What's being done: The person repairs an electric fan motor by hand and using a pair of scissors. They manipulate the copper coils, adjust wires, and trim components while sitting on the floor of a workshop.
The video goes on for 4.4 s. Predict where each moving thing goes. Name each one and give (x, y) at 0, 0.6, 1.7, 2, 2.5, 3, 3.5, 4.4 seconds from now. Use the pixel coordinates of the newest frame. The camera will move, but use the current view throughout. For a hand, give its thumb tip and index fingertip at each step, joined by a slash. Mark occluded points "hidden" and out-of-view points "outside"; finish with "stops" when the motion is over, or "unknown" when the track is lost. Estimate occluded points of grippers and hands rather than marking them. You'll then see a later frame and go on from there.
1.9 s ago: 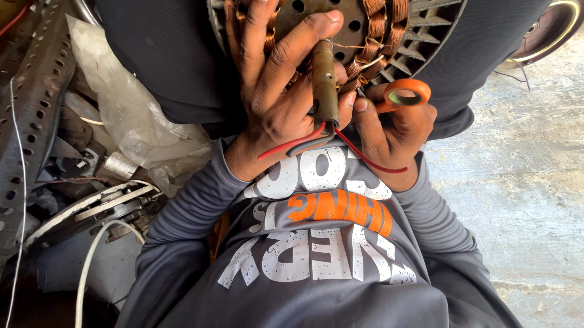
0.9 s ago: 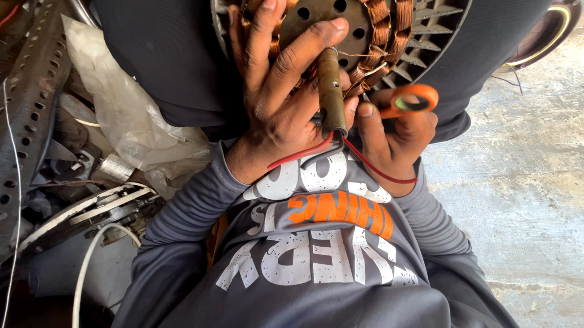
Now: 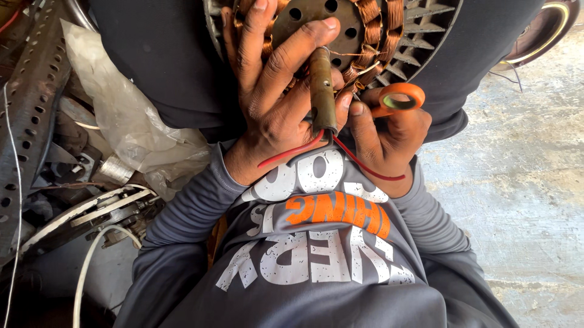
orange-handled scissors: (391, 102) (393, 96) (392, 96) (393, 91) (391, 100) (391, 98) (390, 92) (402, 90)
left hand: (342, 85)/(325, 76) (346, 86)/(325, 73) (347, 83)/(324, 74) (347, 83)/(322, 75) (344, 83)/(322, 74) (345, 82)/(321, 73) (343, 84)/(318, 71) (323, 99)/(331, 72)
right hand: (356, 102)/(365, 102) (358, 98)/(366, 101) (356, 98)/(365, 97) (356, 96)/(364, 96) (354, 98)/(366, 99) (353, 99)/(363, 99) (353, 97)/(360, 98) (369, 103)/(374, 101)

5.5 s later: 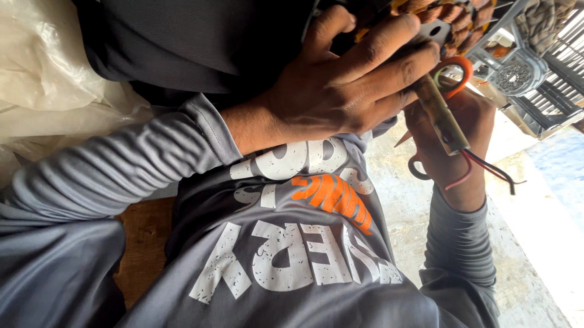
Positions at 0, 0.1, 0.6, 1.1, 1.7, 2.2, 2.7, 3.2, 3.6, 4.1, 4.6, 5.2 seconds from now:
left hand: (386, 91)/(396, 75) (386, 90)/(395, 76) (391, 97)/(400, 86) (391, 97)/(399, 86) (391, 94)/(397, 85) (392, 95)/(398, 85) (389, 94)/(395, 86) (389, 97)/(396, 88) (388, 96)/(389, 90) stops
right hand: (411, 99)/(414, 90) (411, 102)/(412, 95) (406, 110)/(406, 95) (407, 107)/(408, 90) (408, 112)/(407, 94) (410, 105)/(410, 84) (407, 111)/(407, 90) (407, 108)/(405, 83) (406, 110)/(405, 78) (406, 113)/(405, 87) (405, 106)/(404, 92) (407, 102)/(404, 83)

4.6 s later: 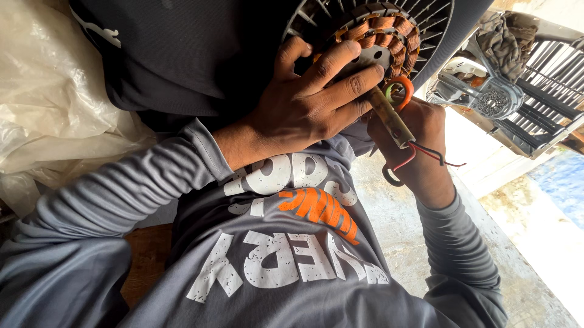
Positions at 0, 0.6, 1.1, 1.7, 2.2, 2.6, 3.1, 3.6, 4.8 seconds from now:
orange-handled scissors: (396, 102) (399, 102) (402, 105) (400, 111) (400, 113) (402, 109) (400, 113) (402, 109) (423, 132)
left hand: (353, 109)/(357, 105) (354, 108)/(354, 104) (353, 110)/(359, 103) (356, 109)/(363, 100) (359, 115)/(363, 100) (360, 117)/(363, 100) (361, 115)/(365, 100) (360, 114)/(365, 99) (372, 117)/(368, 97)
right hand: (371, 118)/(368, 107) (373, 116)/(367, 100) (372, 119)/(370, 97) (372, 126)/(377, 108) (373, 125)/(380, 115) (369, 122)/(374, 113) (370, 125)/(377, 113) (370, 119)/(376, 108) (400, 125)/(397, 125)

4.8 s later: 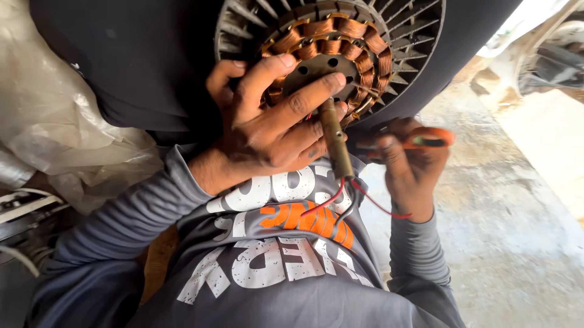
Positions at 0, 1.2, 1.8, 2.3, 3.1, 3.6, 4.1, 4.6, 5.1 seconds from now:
fan motor with copper coils and finned housing: (326, 73) (329, 71) (327, 69) (324, 69) (330, 75) (326, 67) (323, 82) (326, 155) (362, 137)
orange-handled scissors: (415, 142) (382, 127) (386, 127) (378, 127) (402, 134) (380, 128) (482, 116) outside hidden
left hand: (333, 132)/(329, 110) (339, 128)/(338, 99) (334, 126)/(336, 95) (337, 121)/(337, 94) (331, 122)/(318, 122) (328, 121)/(307, 123) (329, 135)/(311, 134) (343, 196)/(321, 188) (356, 198)/(331, 175)
right hand: (386, 135)/(386, 134) (355, 129)/(359, 131) (354, 127)/(357, 135) (349, 128)/(354, 130) (374, 128)/(386, 133) (361, 131)/(372, 127) (451, 105)/(453, 100) outside unknown

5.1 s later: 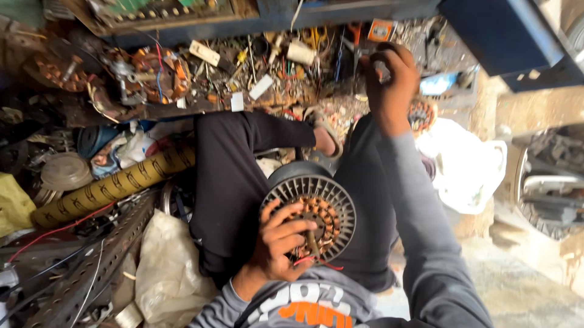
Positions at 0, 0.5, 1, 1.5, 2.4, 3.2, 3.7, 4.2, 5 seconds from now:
fan motor with copper coils and finned housing: (308, 221) (308, 202) (306, 202) (304, 202) (300, 196) (305, 194) (300, 195) (299, 199) (289, 215)
left hand: (314, 255)/(301, 246) (295, 234)/(296, 222) (297, 230)/(296, 224) (299, 228)/(299, 223) (309, 228)/(311, 225) (309, 228)/(309, 226) (306, 230)/(303, 228) (308, 220)/(312, 214) (286, 236)/(279, 220)
right hand: (367, 69)/(376, 54) (366, 231)/(372, 221) (299, 240)/(303, 227) (308, 238)/(311, 231) (318, 238)/(321, 235) (314, 234)/(319, 230) (322, 235)/(330, 234) (360, 217)/(366, 206) (332, 185)/(335, 175)

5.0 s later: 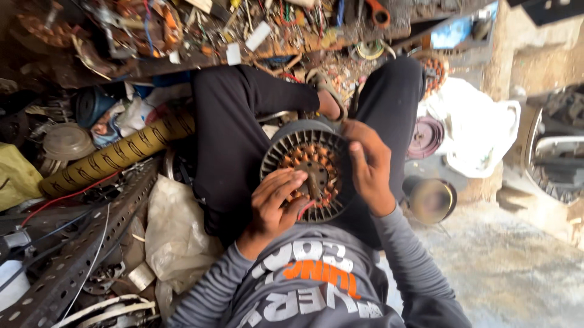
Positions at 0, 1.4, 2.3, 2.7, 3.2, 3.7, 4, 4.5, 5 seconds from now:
fan motor with copper coils and finned housing: (308, 173) (301, 181) (296, 176) (295, 173) (299, 170) (298, 167) (297, 168) (297, 171) (295, 166)
left hand: (306, 194)/(298, 177) (278, 146)/(281, 130) (270, 137)/(274, 121) (268, 136)/(278, 123) (272, 132)/(278, 118) (273, 130)/(278, 117) (273, 131)/(277, 118) (273, 134)/(278, 119) (271, 130)/(274, 117)
right hand: (351, 141)/(354, 132) (343, 130)/(322, 108) outside outside unknown

